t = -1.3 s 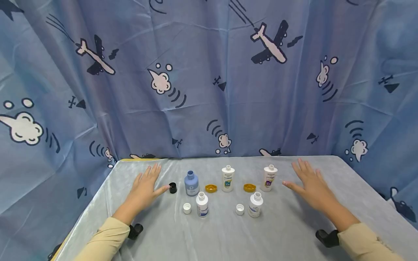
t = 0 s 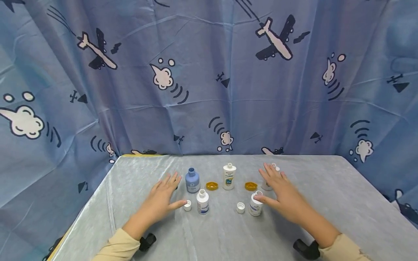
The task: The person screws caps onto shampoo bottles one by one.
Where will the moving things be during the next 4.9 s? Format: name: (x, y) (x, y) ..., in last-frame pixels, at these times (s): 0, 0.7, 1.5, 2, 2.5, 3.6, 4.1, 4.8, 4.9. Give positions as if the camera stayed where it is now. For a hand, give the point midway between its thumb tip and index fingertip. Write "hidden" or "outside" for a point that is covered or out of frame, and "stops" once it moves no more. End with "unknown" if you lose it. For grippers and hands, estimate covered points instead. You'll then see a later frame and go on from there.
small white bottle with blue label: (203, 202) (203, 202) (203, 202) (203, 202) (203, 201) (210, 200) (227, 190) (232, 188) (230, 188)
small white screw cap: (187, 205) (187, 205) (187, 205) (187, 205) (187, 204) (189, 200) (200, 187) (210, 178) (211, 179)
left hand: (192, 188) (198, 194) (199, 200) (198, 202) (199, 203) (199, 201) (211, 187) (220, 179) (220, 179)
right hand: (262, 181) (236, 191) (220, 196) (213, 197) (210, 198) (214, 198) (229, 188) (236, 186) (234, 186)

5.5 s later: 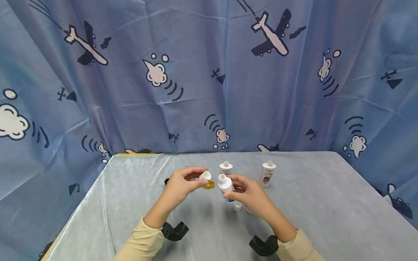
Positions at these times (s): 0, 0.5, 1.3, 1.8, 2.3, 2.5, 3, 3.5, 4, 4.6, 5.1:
small white screw cap: (206, 176) (207, 177) (208, 179) (211, 180) stops
left hand: (215, 176) (216, 177) (217, 177) (219, 178) stops

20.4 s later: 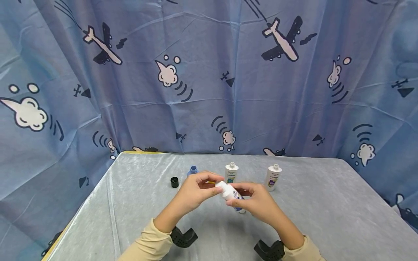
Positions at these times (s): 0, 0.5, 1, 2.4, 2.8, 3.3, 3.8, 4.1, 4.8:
small white bottle with blue label: (232, 194) (232, 194) (232, 194) (223, 194) (214, 192) (210, 194) (208, 195) stops
small white screw cap: (221, 186) (220, 184) (221, 185) (217, 180) (212, 179) (208, 180) (207, 182) (206, 184) (208, 186)
left hand: (231, 185) (230, 184) (230, 185) (228, 180) (223, 179) (220, 180) (218, 183) (218, 184) (218, 186)
right hand: (233, 194) (233, 193) (233, 194) (231, 191) (232, 189) (233, 188) (235, 187) (236, 186) (239, 184)

